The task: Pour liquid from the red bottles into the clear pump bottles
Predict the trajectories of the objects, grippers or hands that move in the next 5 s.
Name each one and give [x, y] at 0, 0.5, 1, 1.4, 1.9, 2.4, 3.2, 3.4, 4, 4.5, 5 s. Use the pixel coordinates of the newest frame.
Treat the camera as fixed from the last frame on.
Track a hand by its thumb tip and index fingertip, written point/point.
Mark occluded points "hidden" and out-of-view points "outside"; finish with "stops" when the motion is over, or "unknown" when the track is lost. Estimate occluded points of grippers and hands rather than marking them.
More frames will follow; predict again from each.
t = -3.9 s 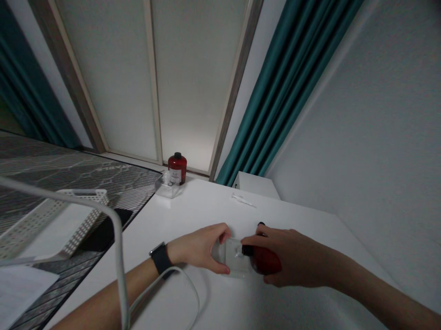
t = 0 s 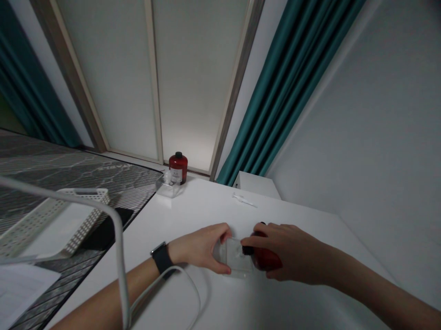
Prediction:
left hand: [228, 277]/[229, 244] [228, 276]/[228, 245] [230, 253]/[228, 245] [227, 262]/[229, 245] [227, 276]/[229, 243] [228, 278]/[230, 243] [228, 278]/[230, 244] [227, 278]/[230, 244] [228, 256]/[230, 245] stops

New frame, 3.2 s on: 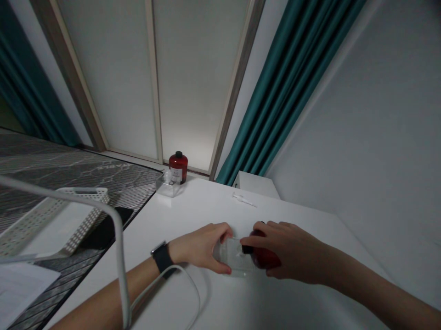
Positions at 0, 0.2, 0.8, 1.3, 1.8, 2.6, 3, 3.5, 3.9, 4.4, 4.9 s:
left hand: [228, 277]/[230, 243] [227, 277]/[230, 244] [228, 255]/[230, 244] stops
right hand: [270, 272]/[241, 246] [270, 271]/[241, 244] [271, 272]/[241, 245] [271, 271]/[240, 245] [270, 269]/[241, 245] [270, 267]/[241, 245] [271, 266]/[241, 244] [270, 264]/[240, 245] [269, 263]/[241, 245] [269, 261]/[239, 246] [267, 257]/[240, 245]

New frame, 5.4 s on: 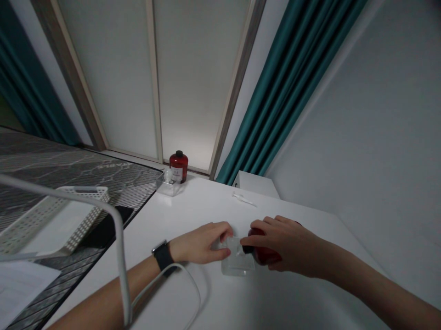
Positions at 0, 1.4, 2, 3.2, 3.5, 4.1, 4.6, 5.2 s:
red bottle: [268, 248] [279, 248] [284, 246] [248, 203] stops
white pump head with tube: [242, 199] [242, 199] [242, 199] [242, 199] [242, 199] [242, 199] [244, 200] [254, 202]
left hand: [227, 253]/[231, 243] [222, 265]/[231, 239] [225, 264]/[232, 239] [222, 256]/[231, 232] [220, 255]/[230, 233] [223, 254]/[231, 234] stops
right hand: [270, 264]/[241, 245] [262, 250]/[267, 220] [263, 241]/[270, 214] [240, 201]/[252, 183] [268, 206]/[261, 199] [259, 216]/[254, 210] [244, 199]/[245, 193] [256, 203]/[256, 203]

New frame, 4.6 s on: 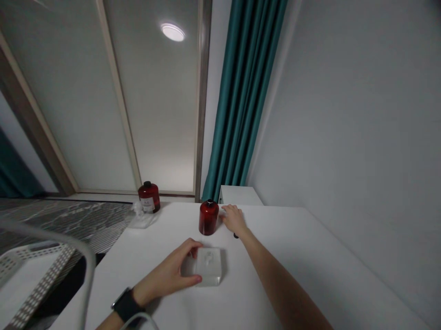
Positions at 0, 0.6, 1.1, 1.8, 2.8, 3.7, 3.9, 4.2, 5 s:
clear square bottle: [208, 266] [208, 266] [209, 267] [209, 267] [209, 267] [209, 266] [210, 265] [211, 260] [211, 251]
white pump head with tube: [223, 214] [231, 216] [230, 225] [202, 238] [206, 241] [208, 250] [209, 250] [209, 248] [211, 240]
left hand: [198, 277]/[203, 251] [198, 276]/[204, 251] [198, 257]/[202, 243] [192, 228]/[193, 227] [207, 227]/[210, 224] [203, 283]/[208, 248] [202, 282]/[210, 250] [205, 271]/[212, 244] [206, 258]/[207, 235]
right hand: [220, 214]/[221, 207] [231, 215]/[231, 215] [234, 225]/[232, 223] [214, 243]/[211, 230] [211, 248]/[212, 241] [216, 251]/[212, 234] [216, 250]/[212, 235] [215, 248]/[210, 235] [214, 243]/[216, 220]

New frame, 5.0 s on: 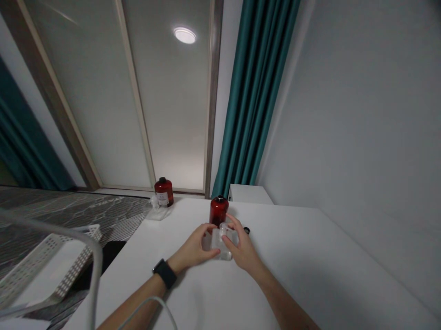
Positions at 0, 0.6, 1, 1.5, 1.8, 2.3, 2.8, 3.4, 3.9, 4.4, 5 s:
right hand: [224, 237]/[225, 215] [225, 235]/[225, 215] [224, 236]/[226, 215] [228, 239]/[227, 214] [233, 242]/[227, 215] [233, 239]/[228, 215] [231, 239]/[227, 214] [227, 238]/[227, 215] stops

